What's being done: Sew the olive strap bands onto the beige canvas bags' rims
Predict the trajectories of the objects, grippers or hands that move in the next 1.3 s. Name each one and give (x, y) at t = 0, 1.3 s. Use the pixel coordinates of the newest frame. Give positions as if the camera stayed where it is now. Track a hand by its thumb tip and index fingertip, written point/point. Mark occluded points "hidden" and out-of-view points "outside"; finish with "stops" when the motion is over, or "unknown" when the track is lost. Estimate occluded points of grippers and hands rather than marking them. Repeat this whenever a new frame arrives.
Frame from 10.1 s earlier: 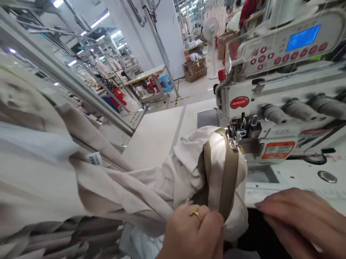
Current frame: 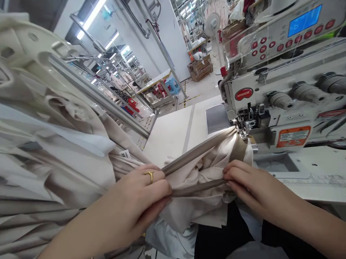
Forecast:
left hand: (165, 191)/(169, 204) (170, 201)/(172, 209)

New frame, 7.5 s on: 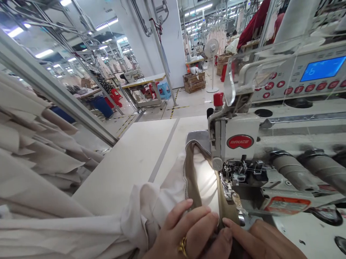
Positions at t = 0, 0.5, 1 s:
beige fabric piece with olive band: (181, 194) (176, 198) (170, 198)
left hand: (213, 238)/(222, 237) (208, 226)/(218, 213) (208, 224)/(216, 226)

